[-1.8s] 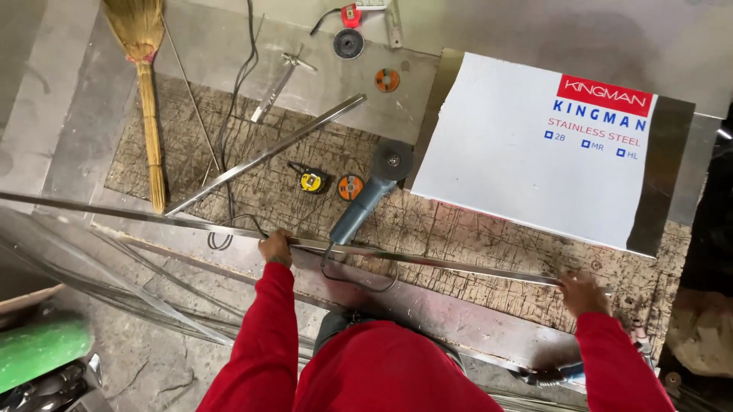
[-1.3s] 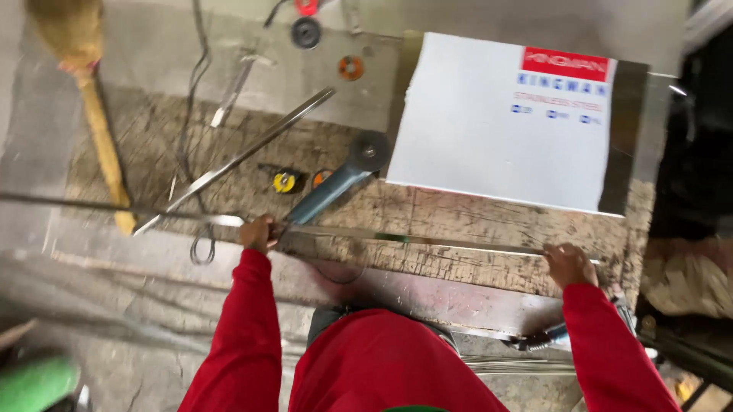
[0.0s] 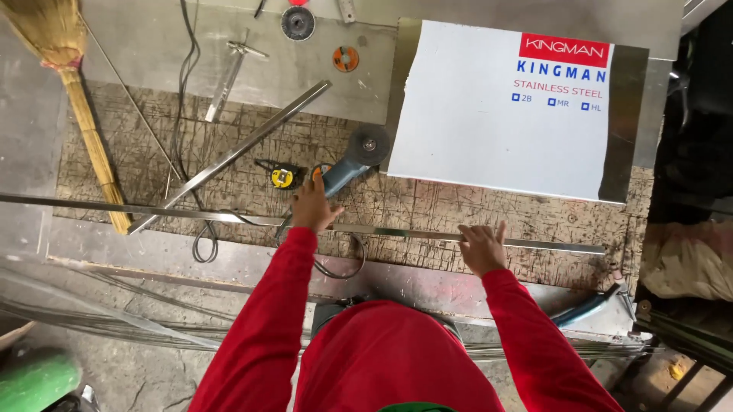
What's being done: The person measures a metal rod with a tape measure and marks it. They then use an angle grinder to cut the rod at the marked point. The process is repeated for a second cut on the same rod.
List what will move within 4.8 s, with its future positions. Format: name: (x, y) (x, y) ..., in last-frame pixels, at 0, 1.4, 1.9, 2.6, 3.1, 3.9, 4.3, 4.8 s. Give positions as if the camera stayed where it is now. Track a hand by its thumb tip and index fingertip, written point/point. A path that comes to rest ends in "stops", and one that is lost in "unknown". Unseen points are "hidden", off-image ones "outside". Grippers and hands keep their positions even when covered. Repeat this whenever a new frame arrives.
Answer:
blue angle grinder: (341, 173) (248, 145) (272, 152) (260, 161) stops
yellow and black tape measure: (284, 176) (284, 176) (284, 176) (396, 213) (431, 239) (350, 232) (336, 230) (318, 231)
left hand: (332, 201)/(314, 178) (262, 187)/(242, 177) (265, 181)/(241, 167) (407, 219)/(402, 204) (440, 247)/(440, 227) (362, 232)/(355, 230) (348, 229)/(346, 229) (328, 230)/(329, 231)
right hand: (462, 239)/(460, 227) (415, 236)/(408, 226) (415, 241)/(407, 230) (420, 219)/(414, 214) (492, 240)/(484, 235) (599, 242)/(601, 242) (443, 239)/(444, 225) (402, 231)/(406, 225)

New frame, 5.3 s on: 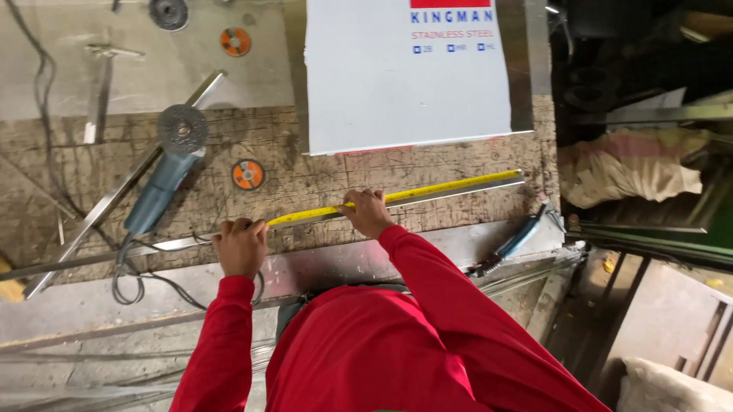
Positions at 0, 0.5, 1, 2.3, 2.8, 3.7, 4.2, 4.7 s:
left hand: (263, 228)/(264, 228) (266, 227)/(266, 225) (263, 228)/(264, 228) (249, 227)/(251, 227) (271, 238)/(256, 214) (257, 241)/(254, 219) stops
right hand: (341, 209)/(346, 203) (342, 208)/(348, 204) (341, 208)/(346, 204) (298, 215)/(307, 211) (321, 210)/(330, 205) stops

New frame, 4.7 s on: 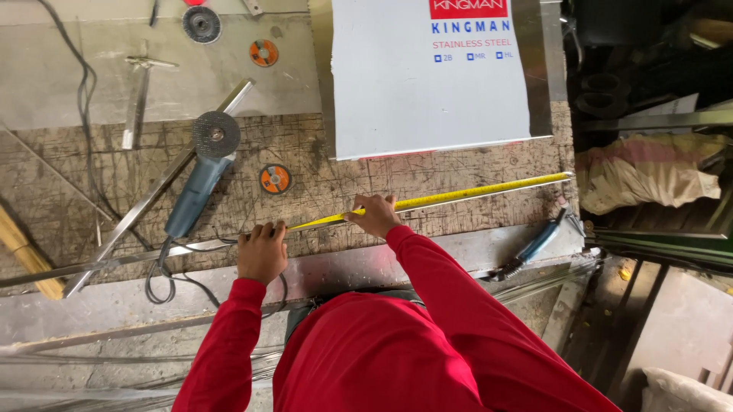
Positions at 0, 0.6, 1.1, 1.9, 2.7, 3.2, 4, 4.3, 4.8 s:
yellow and black tape measure: (271, 235) (271, 242) (287, 237) (272, 247) (273, 249) (280, 248) (280, 250) (277, 247) (282, 250)
small orange cutting disc: (275, 179) (275, 179) (278, 176) (323, 229) (329, 235) (331, 232) (333, 228) (321, 261) (255, 138)
left hand: (283, 245)/(282, 224) (285, 250)/(276, 223) (289, 190)/(259, 178) (332, 235)/(328, 243) (334, 232)/(329, 230) (334, 230)/(331, 234) (338, 233)/(334, 238) (337, 280)/(326, 295) (299, 251)/(273, 240)
right hand: (346, 216)/(355, 212) (342, 217)/(354, 214) (341, 215)/(354, 215) (340, 216)/(352, 215) (341, 217)/(354, 216) (341, 217)/(337, 203) (333, 223)/(334, 217) (331, 224)/(335, 216) (329, 218)/(336, 213)

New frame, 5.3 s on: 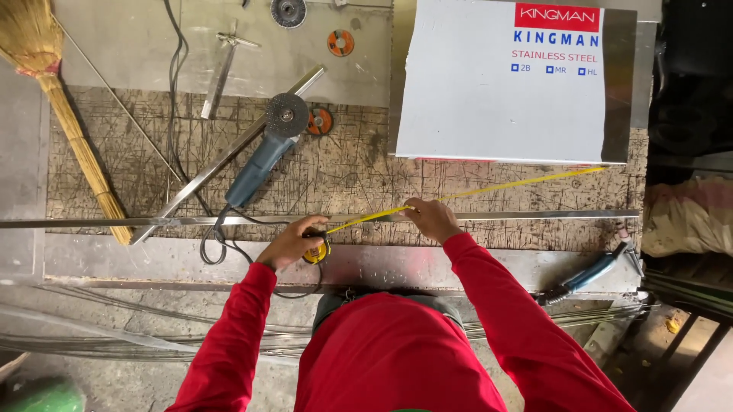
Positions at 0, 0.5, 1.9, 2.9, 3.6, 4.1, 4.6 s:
long square steel rod: (286, 220) (286, 220) (318, 215) (334, 212) (345, 206) stops
blue angle grinder: (266, 153) (266, 153) (267, 139) (461, 198) (457, 261) stops
yellow and black tape measure: (316, 247) (320, 210) (319, 176) stops
left hand: (325, 240)/(328, 225) (332, 211)/(328, 199) (263, 173)/(247, 166) (452, 259)/(442, 232) (408, 208)/(405, 202) stops
right hand: (405, 209)/(405, 206) (421, 191)/(426, 191) (422, 216)/(420, 212) (496, 180)/(451, 188) (457, 237)/(451, 245) stops

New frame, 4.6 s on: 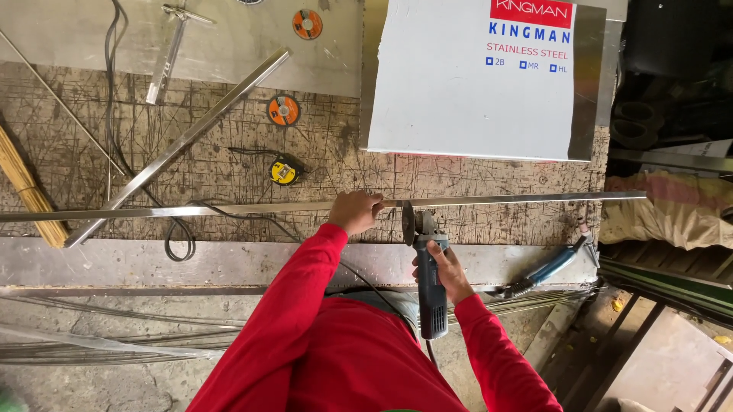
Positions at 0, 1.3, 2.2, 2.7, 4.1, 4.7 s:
blue angle grinder: (428, 264) (427, 254) (426, 254) (425, 250) (429, 263) (428, 245)
right hand: (429, 240)/(423, 249) (427, 227)/(421, 243) (426, 226)/(419, 240) (425, 220)/(419, 235) (429, 238)/(424, 249) (429, 217)/(419, 228)

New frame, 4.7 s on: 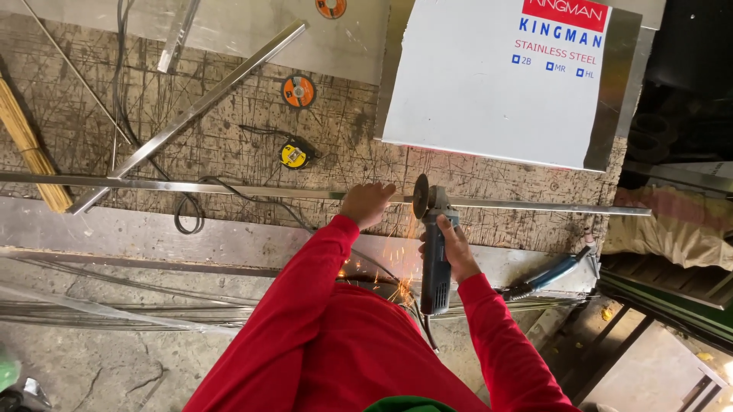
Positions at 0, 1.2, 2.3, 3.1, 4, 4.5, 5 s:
long square steel rod: (323, 195) (324, 194) (211, 185) (168, 180) (168, 180) (168, 180) (163, 173)
blue angle grinder: (435, 243) (433, 261) (439, 261) (433, 199) (255, 143) (170, 139) (249, 149)
short square steel rod piece: hidden hidden (525, 208) (525, 208) (565, 152) (410, 47) (367, 5)
left hand: (381, 204)/(392, 191) (386, 203)/(391, 195) (394, 197)/(391, 187) (432, 244)/(422, 206) (270, 187)/(255, 170) (213, 183)/(178, 164) (263, 193)/(239, 168)
right hand: (440, 214)/(428, 225) (436, 234)/(430, 246) (455, 233)/(433, 242) (462, 186)/(443, 178) (549, 140)/(556, 135) (310, 95)/(286, 86) (342, 196)/(342, 180)

